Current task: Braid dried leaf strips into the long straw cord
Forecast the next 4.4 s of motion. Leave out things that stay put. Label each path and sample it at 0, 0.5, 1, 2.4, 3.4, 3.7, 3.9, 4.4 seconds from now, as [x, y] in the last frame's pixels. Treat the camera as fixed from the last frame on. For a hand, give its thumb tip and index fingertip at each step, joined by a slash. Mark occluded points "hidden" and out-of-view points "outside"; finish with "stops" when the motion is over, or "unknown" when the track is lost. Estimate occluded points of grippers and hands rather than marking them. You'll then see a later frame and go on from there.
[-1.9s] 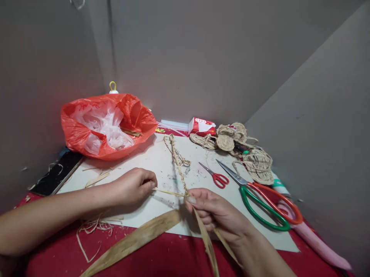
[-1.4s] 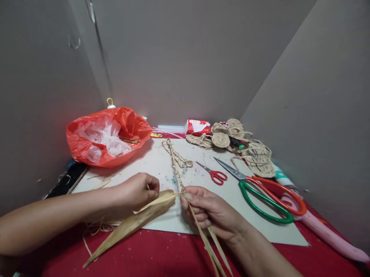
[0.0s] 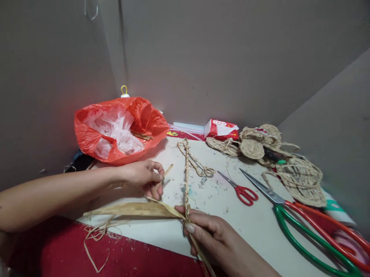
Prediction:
braided straw cord: [187, 182] [187, 182] [186, 183] [189, 181] [198, 172] [197, 171] [196, 174] [192, 177]
wide dried leaf: [134, 209] [137, 221] [163, 221] [137, 227] [144, 232] [144, 232] [144, 232] hidden
long narrow dried leaf strip: [162, 177] [170, 201] [172, 205] [141, 160] [141, 163] [145, 224] [149, 248] [147, 243]
thin dried leaf sliver: hidden hidden hidden hidden hidden [112, 169] [136, 185] [136, 185]
left hand: [167, 178]/[163, 179] [161, 212]/[165, 213] [166, 212]/[165, 217] [163, 150]/[163, 153] [102, 118]/[101, 130] [110, 139]/[110, 131] [126, 176]/[133, 134] [194, 213]/[196, 224]
right hand: [184, 222]/[194, 247] [187, 230]/[195, 250] [184, 228]/[193, 250] [188, 224]/[188, 242] [213, 200]/[205, 202] [211, 202]/[203, 203] [204, 205]/[197, 215] [192, 217]/[185, 232]

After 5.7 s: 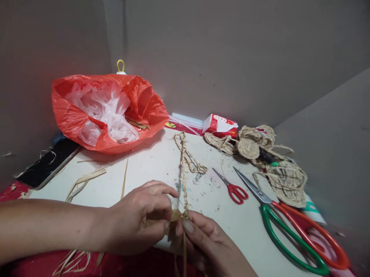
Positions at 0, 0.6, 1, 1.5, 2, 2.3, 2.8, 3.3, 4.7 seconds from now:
braided straw cord: [184, 177] [181, 176] [182, 177] [181, 178] [177, 180] [178, 183] [174, 191] [173, 190] [182, 187]
left hand: [168, 223]/[176, 231] [170, 237]/[166, 231] [184, 218]/[166, 221] [180, 218]/[175, 223] [183, 222]/[174, 244] [182, 231]/[169, 247] [178, 245]/[169, 260] [181, 247]/[167, 250] [175, 228]/[173, 232]
right hand: [183, 218]/[178, 236] [183, 220]/[180, 237] [183, 218]/[179, 236] [177, 222]/[176, 243] [171, 226]/[170, 244] [173, 234]/[161, 241] [167, 244]/[161, 267] [157, 265]/[155, 254] [174, 226]/[170, 247]

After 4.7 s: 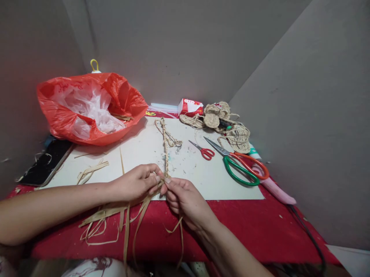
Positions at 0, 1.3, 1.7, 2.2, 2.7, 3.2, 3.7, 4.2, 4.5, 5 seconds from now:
left hand: [165, 177]/[164, 182] [172, 183]/[172, 192] [169, 184]/[167, 194] [171, 182]/[166, 195] [170, 186]/[165, 198] [172, 186]/[166, 194] [169, 188]/[164, 197] [161, 190]/[171, 182] [160, 212]/[177, 187] [166, 185]/[164, 193]
right hand: [164, 177]/[164, 192] [168, 181]/[172, 193] [165, 183]/[169, 196] [172, 188]/[173, 200] [161, 195]/[159, 203] [176, 209]/[170, 212] [163, 181]/[174, 198] [163, 181]/[168, 196] [157, 184]/[163, 199] [165, 183]/[166, 195]

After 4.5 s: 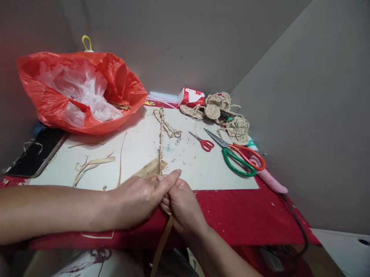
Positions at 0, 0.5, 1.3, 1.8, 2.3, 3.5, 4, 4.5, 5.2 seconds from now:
left hand: [159, 202]/[177, 177] [166, 175]/[164, 183] [167, 179]/[156, 186] [171, 178]/[162, 191] [173, 179]/[160, 186] [150, 192]/[153, 193] [171, 207]/[157, 217] [167, 183]/[167, 194] [168, 182]/[155, 190]
right hand: [157, 175]/[163, 190] [165, 174]/[166, 186] [171, 182]/[173, 193] [162, 191]/[159, 185] [192, 187]/[184, 184] [160, 175]/[167, 192] [168, 179]/[171, 191] [166, 181]/[169, 194] [171, 189]/[172, 202]

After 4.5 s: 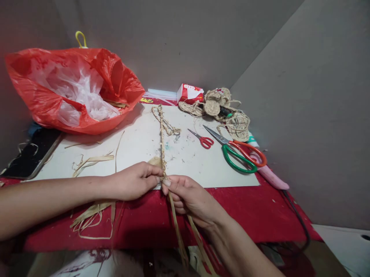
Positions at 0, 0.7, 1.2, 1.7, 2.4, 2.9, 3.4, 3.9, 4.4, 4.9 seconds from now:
left hand: [165, 182]/[165, 194] [166, 181]/[153, 190] [169, 184]/[163, 194] [172, 180]/[166, 194] [155, 185]/[150, 192] [159, 234]/[148, 244] [166, 184]/[163, 197] [167, 183]/[157, 194] [170, 185]/[159, 198] [169, 187]/[161, 194]
right hand: [163, 180]/[167, 193] [169, 188]/[171, 202] [151, 215]/[150, 221] [163, 177]/[158, 191] [159, 178]/[162, 194] [161, 181]/[161, 192] [164, 183]/[166, 197] [165, 189]/[162, 198] [159, 197]/[160, 216] [150, 253]/[154, 257]

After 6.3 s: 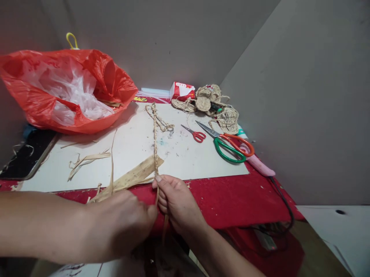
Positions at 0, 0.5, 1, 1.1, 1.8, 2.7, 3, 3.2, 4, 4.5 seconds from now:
left hand: [140, 223]/[141, 227] [160, 177]/[157, 188] [160, 178]/[152, 188] [161, 178]/[151, 187] unknown
right hand: [155, 174]/[156, 186] [158, 174]/[159, 188] [158, 181]/[160, 193] [159, 181]/[159, 191] [150, 199]/[149, 206] [155, 174]/[166, 192] [155, 175]/[158, 192] [154, 177]/[164, 193] [157, 176]/[160, 190] [157, 183]/[156, 196]

